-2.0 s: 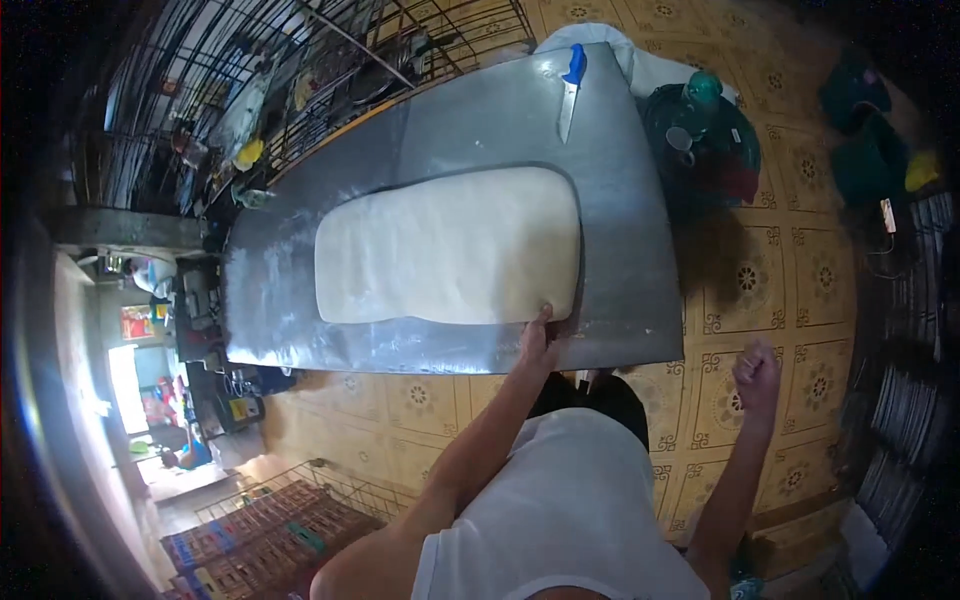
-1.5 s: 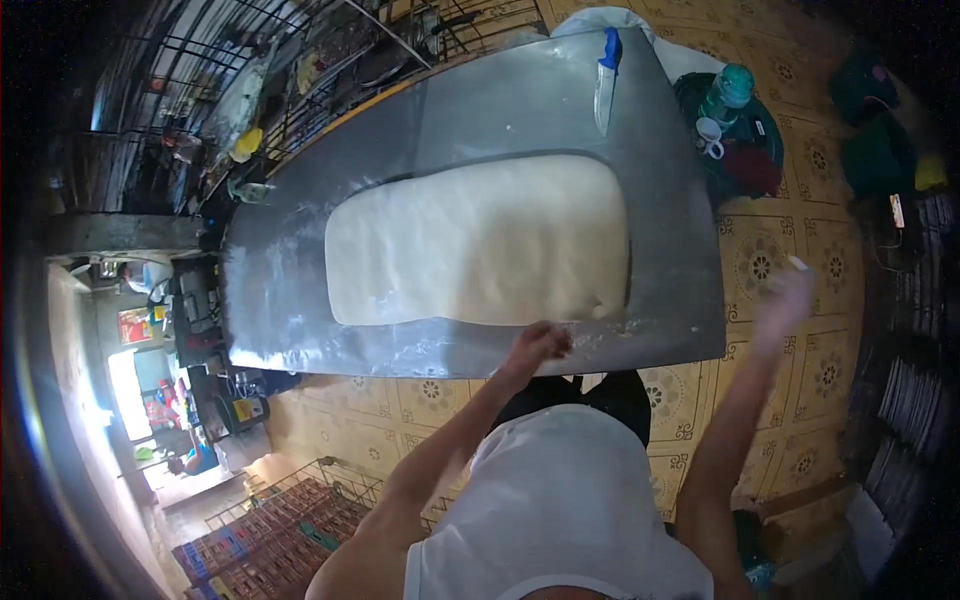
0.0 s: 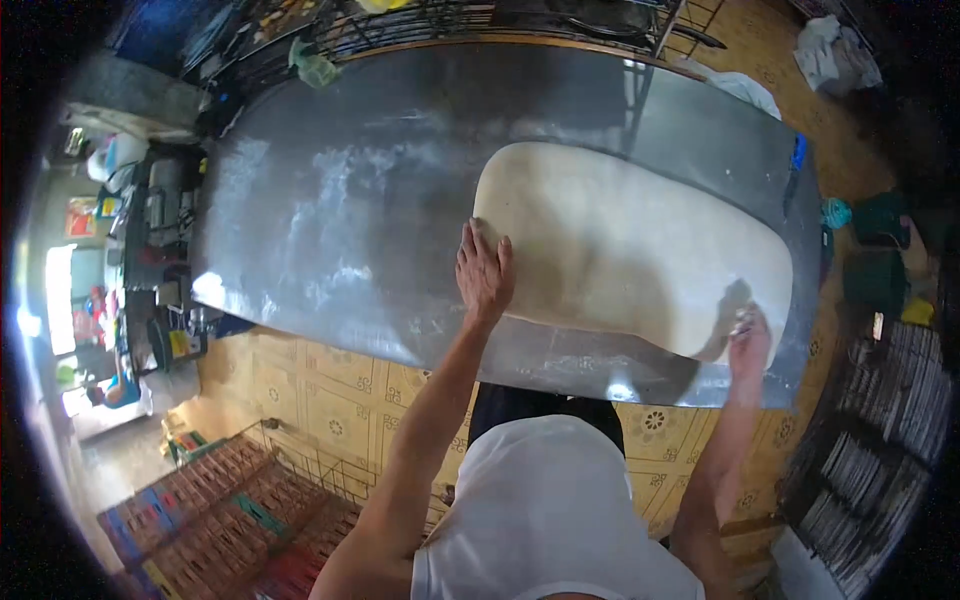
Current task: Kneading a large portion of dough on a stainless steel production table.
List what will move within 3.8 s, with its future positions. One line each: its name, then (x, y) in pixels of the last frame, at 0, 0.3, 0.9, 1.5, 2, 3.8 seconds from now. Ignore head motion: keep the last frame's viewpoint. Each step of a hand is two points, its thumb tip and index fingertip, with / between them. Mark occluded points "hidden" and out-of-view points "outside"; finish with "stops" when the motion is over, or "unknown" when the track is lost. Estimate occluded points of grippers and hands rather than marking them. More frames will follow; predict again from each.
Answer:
large slab of white dough: (633, 249) (642, 255) (644, 258) (680, 273) (677, 271) (714, 276)
left hand: (511, 239)/(477, 218) (506, 232)/(479, 209) (568, 186)/(555, 149) (704, 226)/(694, 185) (746, 224)/(736, 199) (781, 264)/(776, 235)
right hand: (760, 309)/(753, 300) (623, 287)/(623, 276) (703, 291)/(719, 264) (712, 231)/(735, 208) (712, 223)/(720, 206) (746, 266)/(748, 240)

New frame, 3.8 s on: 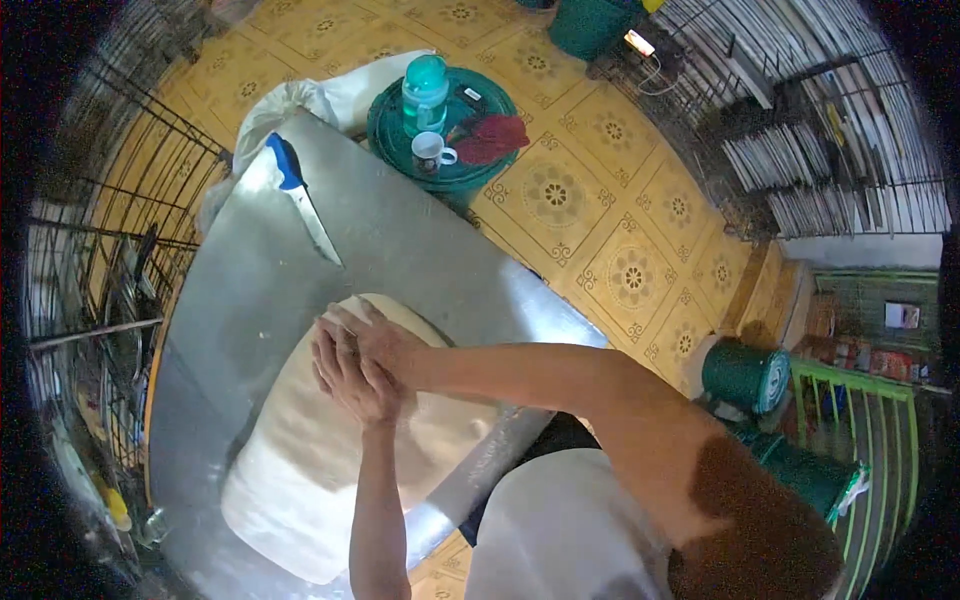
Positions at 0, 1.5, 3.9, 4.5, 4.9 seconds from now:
large slab of white dough: (354, 435) (341, 455) (354, 449) (339, 459) (329, 458)
left hand: (364, 352)/(337, 326) (387, 400)/(358, 377) (337, 468)/(315, 439) (356, 500)/(331, 474) (291, 470)/(264, 450)
right hand: (367, 368)/(346, 338) (379, 411)/(344, 384) (329, 467)/(313, 432) (342, 498)/(318, 474) (299, 467)/(272, 445)

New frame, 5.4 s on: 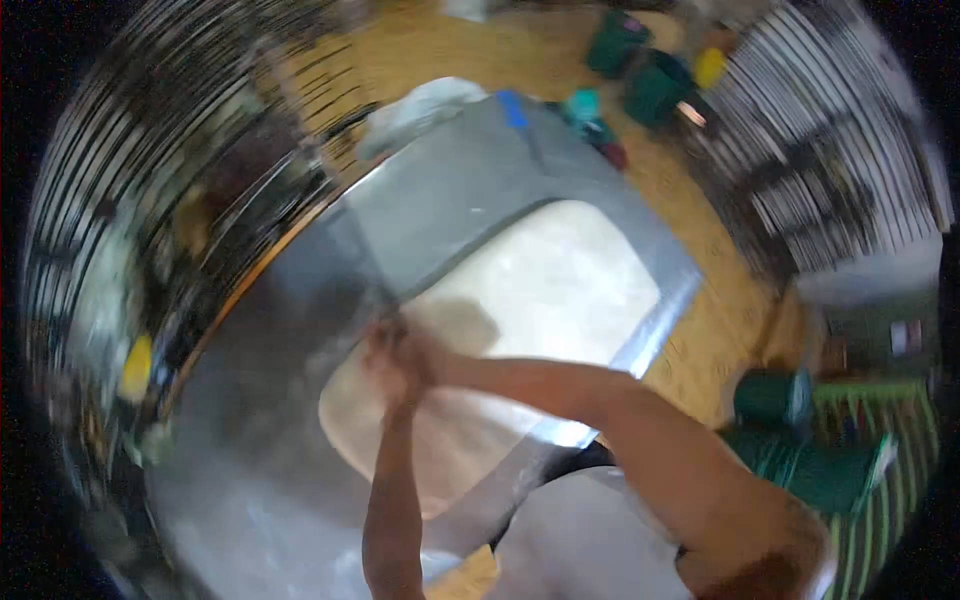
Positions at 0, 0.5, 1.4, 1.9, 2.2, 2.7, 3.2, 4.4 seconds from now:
large slab of white dough: (483, 345) (515, 339) (542, 325) (485, 339) (479, 342) (479, 326) (474, 342) (474, 342)
left hand: (401, 342)/(384, 321) (363, 363)/(348, 337) (403, 384)/(378, 352) (412, 435)/(386, 406) (423, 445)/(395, 417) (429, 454)/(388, 446) (414, 480)/(382, 455) (411, 577)/(402, 566)
right hand: (375, 356)/(369, 340) (360, 357)/(349, 349) (383, 377)/(371, 351) (385, 437)/(368, 407) (399, 468)/(378, 439) (447, 457)/(422, 432) (475, 451)/(454, 438) (487, 432)/(481, 394)

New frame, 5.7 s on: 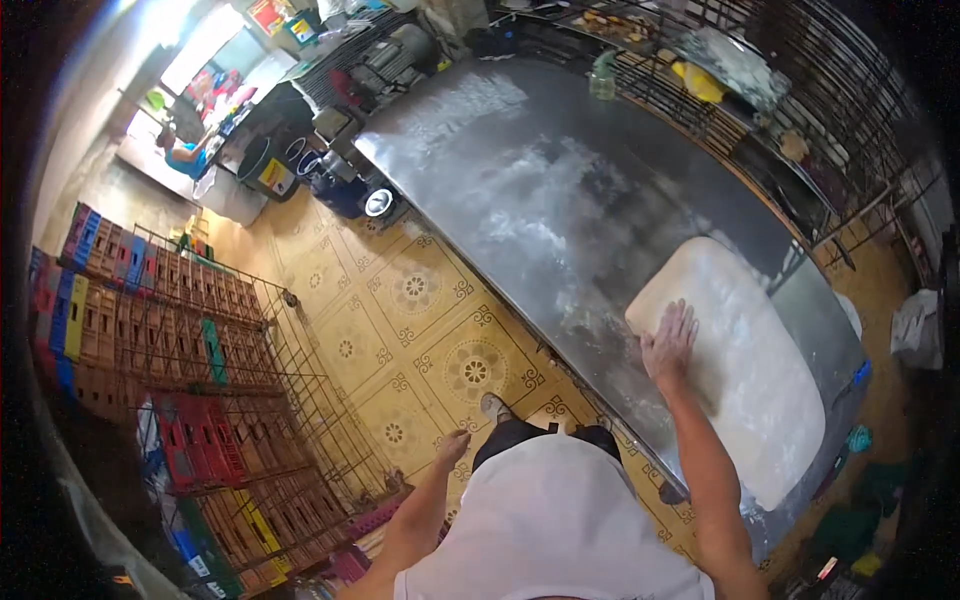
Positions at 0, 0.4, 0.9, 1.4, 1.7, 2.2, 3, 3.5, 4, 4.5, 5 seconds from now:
left hand: (470, 429)/(471, 429) (442, 404)/(447, 406) (409, 381)/(414, 380) (373, 369)/(375, 373) (386, 214)/(376, 202) (473, 162)/(472, 144) (465, 111)/(460, 96) (539, 252)/(567, 248) (418, 131)/(419, 118) (526, 223)/(539, 205) (439, 147)/(453, 150)
right hand: (649, 335)/(676, 303) (648, 347)/(677, 314) (605, 323)/(625, 303) (543, 220)/(565, 204) (497, 189)/(514, 169) (536, 245)/(563, 241) (527, 238)/(556, 238) (521, 239)/(550, 238) (521, 231)/(549, 227) (523, 208)/(545, 195) (540, 278)/(558, 264)

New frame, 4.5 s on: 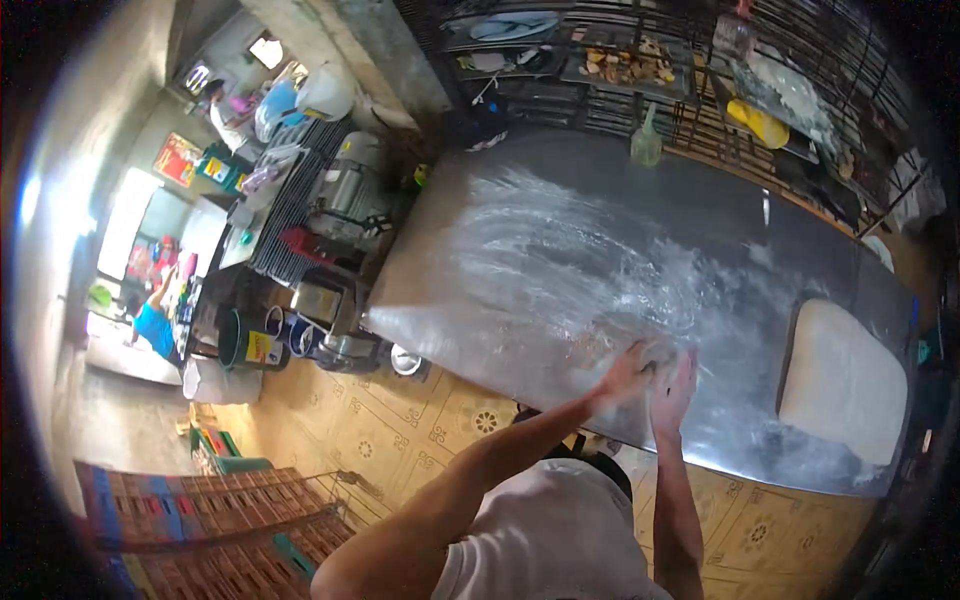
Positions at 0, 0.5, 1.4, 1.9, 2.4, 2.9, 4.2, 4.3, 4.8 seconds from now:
left hand: (652, 369)/(651, 338) (517, 324)/(524, 311) (532, 392)/(529, 374) (537, 389)/(532, 366) (547, 388)/(530, 363) (547, 388)/(527, 363) (551, 413)/(551, 413) (548, 409)/(548, 412) (558, 396)/(559, 389)
right hand: (663, 369)/(681, 344) (697, 426)/(709, 404) (598, 457)/(604, 448) (615, 438)/(619, 426) (641, 418)/(657, 393) (641, 416)/(654, 395) (520, 381)/(532, 371) (519, 382)/(532, 367) (530, 403)/(541, 353)

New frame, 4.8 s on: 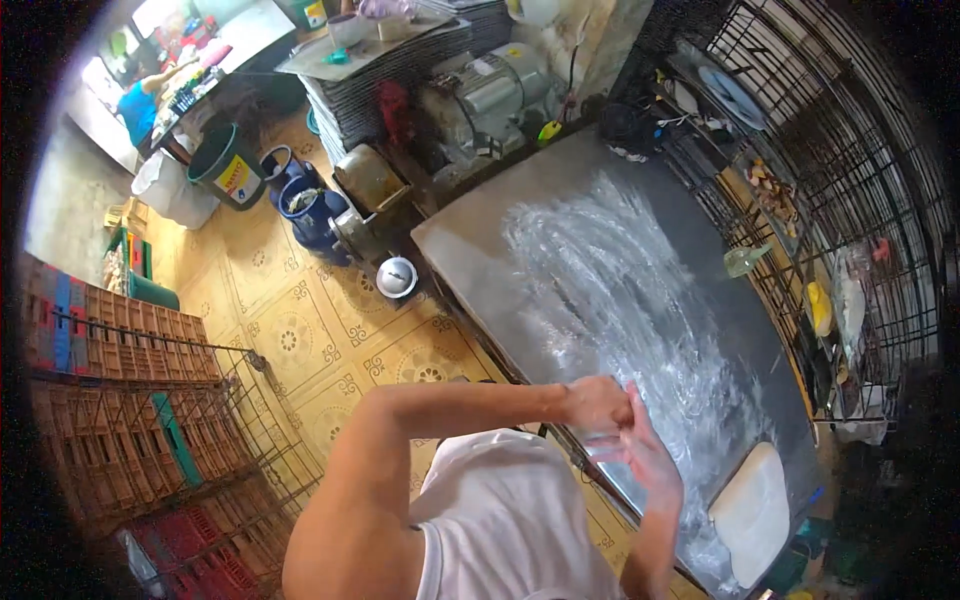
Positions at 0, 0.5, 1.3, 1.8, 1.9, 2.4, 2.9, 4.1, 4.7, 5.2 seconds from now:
left hand: (614, 427)/(611, 420) (708, 510)/(719, 492) (673, 447)/(688, 425) (614, 443)/(610, 434) (600, 470)/(602, 462) (603, 546)/(606, 524) (692, 597)/(704, 569) (591, 478)/(617, 464) (565, 507)/(585, 490) (681, 594)/(697, 575)
right hand: (621, 434)/(628, 388) (703, 575)/(693, 547) (674, 505)/(652, 452) (615, 451)/(630, 374) (580, 465)/(609, 384) outside/(585, 553) outside (569, 483)/(596, 393) (531, 572)/(507, 524) (646, 597)/(629, 587)

